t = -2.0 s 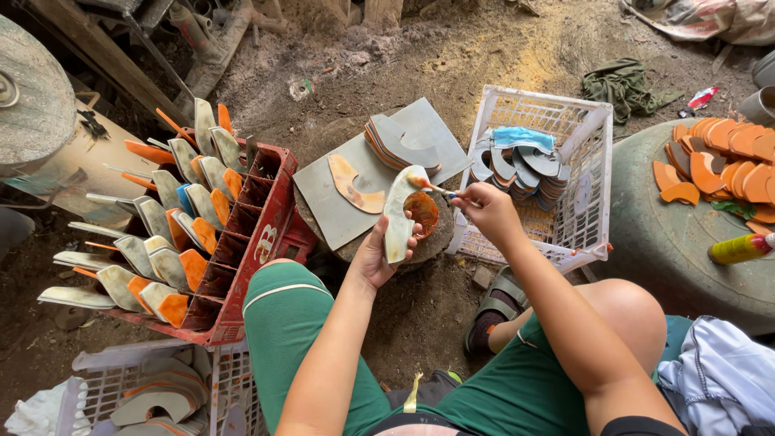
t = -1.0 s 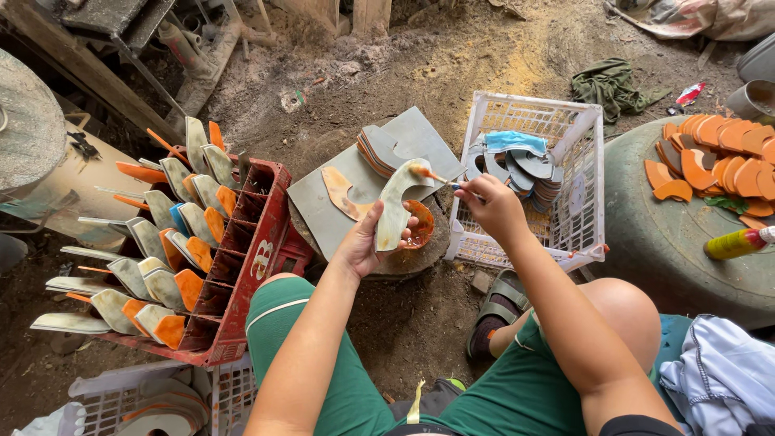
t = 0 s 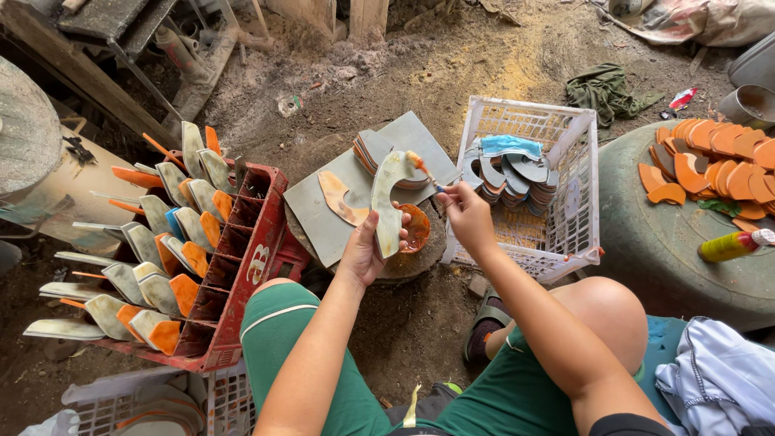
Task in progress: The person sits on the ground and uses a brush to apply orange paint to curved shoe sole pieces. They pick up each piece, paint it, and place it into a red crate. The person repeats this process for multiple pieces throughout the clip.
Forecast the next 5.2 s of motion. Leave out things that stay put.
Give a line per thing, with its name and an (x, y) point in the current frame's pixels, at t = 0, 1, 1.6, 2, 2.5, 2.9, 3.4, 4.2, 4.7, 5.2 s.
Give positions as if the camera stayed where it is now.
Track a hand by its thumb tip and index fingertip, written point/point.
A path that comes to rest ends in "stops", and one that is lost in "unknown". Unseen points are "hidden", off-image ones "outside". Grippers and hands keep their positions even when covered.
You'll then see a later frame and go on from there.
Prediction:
white curved sole piece: (383, 199) (379, 200) (386, 209) (359, 201) (338, 211) (261, 192) hidden hidden hidden hidden
blue and white handled brush: (434, 182) (438, 187) (423, 209) (432, 226) (419, 229) (421, 226) (426, 190) stops
left hand: (372, 210)/(394, 205) (359, 211)/(390, 207) (363, 217)/(396, 216) (340, 214)/(368, 205) (331, 232)/(340, 213) (211, 193)/(223, 178) (237, 161)/(236, 155) (243, 162)/(249, 147) (248, 156)/(244, 132) (235, 159)/(222, 120)
right hand: (436, 197)/(440, 195) (447, 200)/(451, 199) (432, 217)/(441, 215) (454, 229)/(452, 222) (435, 225)/(431, 213) (432, 226)/(424, 203) (422, 186)/(412, 174) (264, 138)/(266, 134) (253, 132)/(253, 126) (242, 142)/(247, 137)

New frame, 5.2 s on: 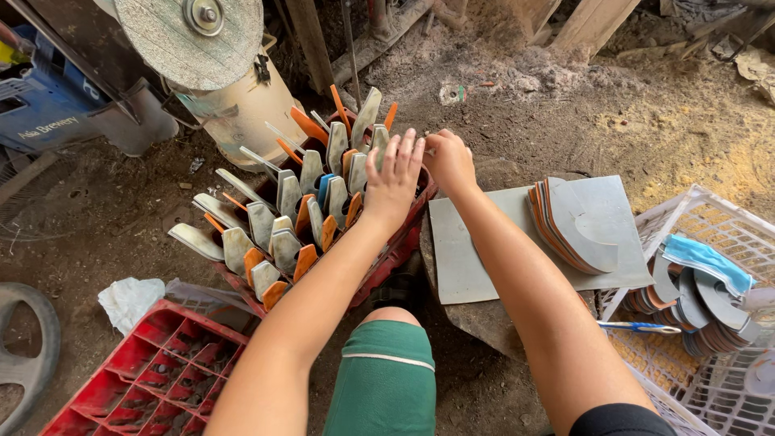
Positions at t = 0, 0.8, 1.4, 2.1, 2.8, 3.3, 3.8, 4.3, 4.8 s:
orange curved sole piece: (483, 253) (483, 253) (483, 253) (493, 253) (503, 256) (521, 283) (523, 282) (549, 288) (562, 298)
blue and white handled brush: (627, 326) (627, 326) (627, 326) (627, 326) (627, 326) (583, 338) (667, 334) (629, 367) (633, 338)
left hand: (406, 174)/(418, 135) (405, 216)/(401, 203) (403, 199)/(408, 189) (510, 241)/(508, 215) (505, 278)/(514, 281) (521, 309)/(530, 308) (513, 302)/(525, 306) (544, 323)/(549, 317) (555, 329)/(561, 327)
right hand: (418, 154)/(425, 151) (415, 155)/(420, 151) (420, 137)/(427, 134) (490, 276)/(510, 263) (607, 326)/(605, 309) (606, 341)/(603, 331) (689, 365)/(690, 347) (629, 377)/(635, 362) (617, 353)/(624, 347)

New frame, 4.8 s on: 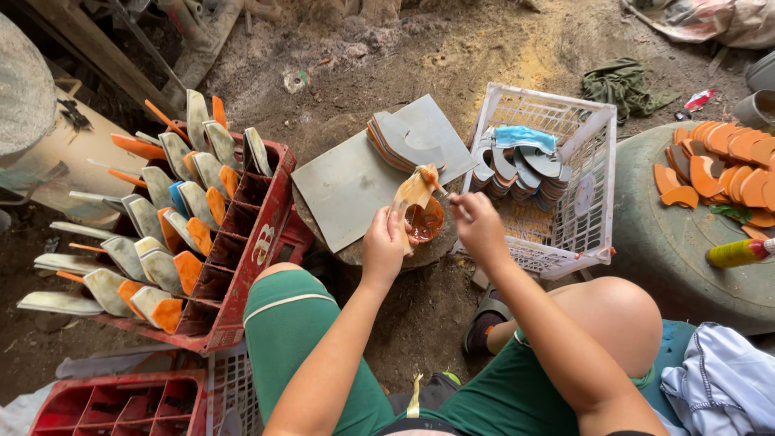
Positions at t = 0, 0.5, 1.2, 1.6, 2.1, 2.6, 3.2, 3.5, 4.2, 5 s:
orange curved sole piece: (409, 199) (398, 192) (396, 197) (397, 190) (403, 188) (411, 192) (401, 194) (396, 199) (391, 190) (403, 193)
blue and white handled brush: (447, 194) (441, 202) (464, 185) (445, 217) (446, 197) (422, 214) (447, 199) (451, 199) (432, 222) (439, 203)
left hand: (394, 213)/(402, 212) (383, 208)/(394, 210) (381, 206)/(391, 215) (376, 203)/(389, 212) (398, 215)/(405, 202) (402, 219)/(410, 210) (393, 217)/(401, 206) (381, 216)/(396, 210) (386, 230)/(378, 198) (382, 233)/(387, 207)
right hand: (447, 212)/(447, 205) (443, 218)/(441, 213) (469, 200)/(474, 193) (451, 228)/(447, 226) (453, 215)/(451, 209) (438, 226)/(436, 215) (456, 210)/(457, 200) (458, 212)/(457, 205) (451, 228)/(450, 229) (452, 216)/(453, 211)

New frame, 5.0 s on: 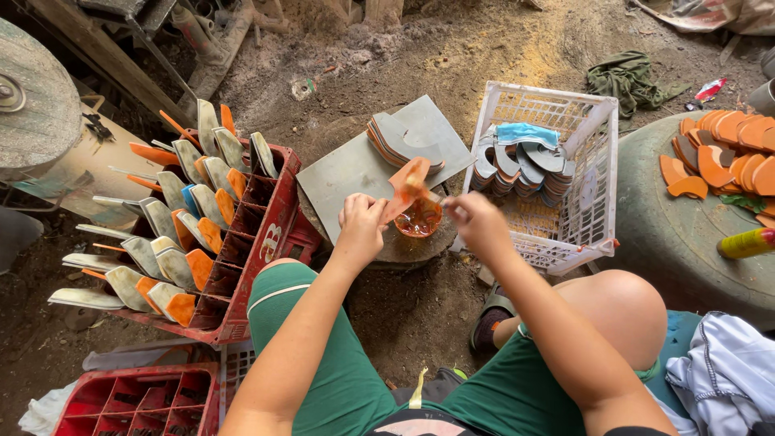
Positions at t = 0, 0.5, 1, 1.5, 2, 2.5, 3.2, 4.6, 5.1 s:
orange curved sole piece: (403, 190) (406, 197) (417, 198) (386, 187) (389, 191) (393, 193) (374, 180) (412, 193) (411, 187)
blue and white handled brush: (436, 199) (450, 188) (434, 202) (464, 201) (456, 201) (438, 212) (437, 218) (430, 210) (449, 188)
left hand: (382, 229)/(386, 204) (385, 235)/(390, 210) (393, 236)/(398, 210) (375, 231)/(372, 204) (379, 232)/(375, 206) (381, 234)/(380, 209) (369, 225)/(360, 199) (388, 232)/(396, 205) (390, 230)/(391, 199)
right hand: (450, 210)/(451, 206) (452, 208)/(456, 205) (446, 214)/(443, 206) (476, 208)/(480, 207) (466, 213)/(469, 209) (457, 231)/(460, 223) (457, 226)/(453, 224) (444, 213)/(445, 208) (458, 207)/(457, 202)

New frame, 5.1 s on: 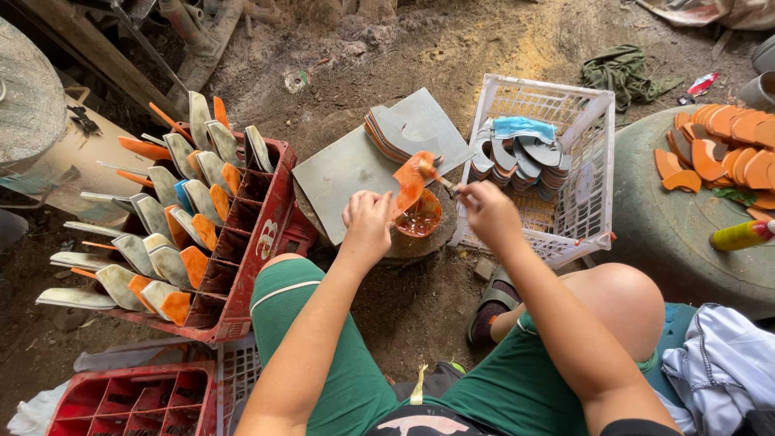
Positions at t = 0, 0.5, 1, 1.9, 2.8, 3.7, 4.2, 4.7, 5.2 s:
orange curved sole piece: (409, 183) (409, 180) (397, 176) (403, 182) (395, 182) (392, 190) (393, 193) (402, 190) (400, 199)
blue and white handled brush: (448, 184) (423, 207) (433, 211) (442, 185) (468, 168) (446, 209) (450, 210) (418, 221) (430, 207)
left hand: (388, 226)/(389, 195) (389, 224)/(378, 181) (385, 223)/(378, 193) (390, 221)/(369, 178) (420, 223)/(427, 223) (378, 229)/(371, 206) (384, 230)/(374, 210) (385, 228)/(380, 207) (383, 235)/(380, 212)
right hand: (457, 203)/(456, 198) (441, 216)/(441, 210) (450, 221)/(445, 219) (451, 202)/(452, 195) (449, 188)/(444, 188) (453, 218)/(458, 208) (456, 221)/(459, 216) (437, 224)/(438, 218) (443, 214)/(443, 210)

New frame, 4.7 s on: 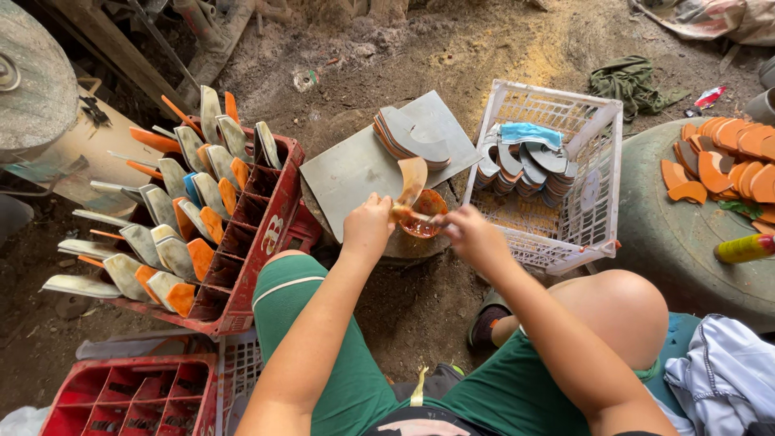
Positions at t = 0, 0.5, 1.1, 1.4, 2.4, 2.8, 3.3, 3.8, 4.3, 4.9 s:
orange curved sole piece: (411, 187) (409, 195) (408, 193) (412, 185) (430, 198) (425, 197) (420, 192) (416, 196) (412, 197) (396, 190)
blue and white handled brush: (426, 218) (438, 204) (434, 212) (452, 209) (463, 188) (457, 192) (478, 178) (458, 192) (451, 209) (469, 179)
left hand: (392, 224)/(388, 204) (390, 231)/(388, 208) (385, 229)/(384, 203) (391, 224)/(390, 195) (404, 230)/(407, 203) (398, 228)/(400, 201) (393, 230)/(394, 204) (389, 231)/(391, 205) (392, 232)/(390, 209) (391, 226)/(382, 205)
right hand: (445, 222)/(446, 215) (451, 212)/(451, 207) (451, 224)/(447, 218) (462, 223)/(463, 216) (468, 201)/(469, 191) (466, 207)/(465, 200) (484, 195)/(484, 185) (468, 210)/(467, 201) (462, 218)/(460, 210) (482, 202)/(478, 190)

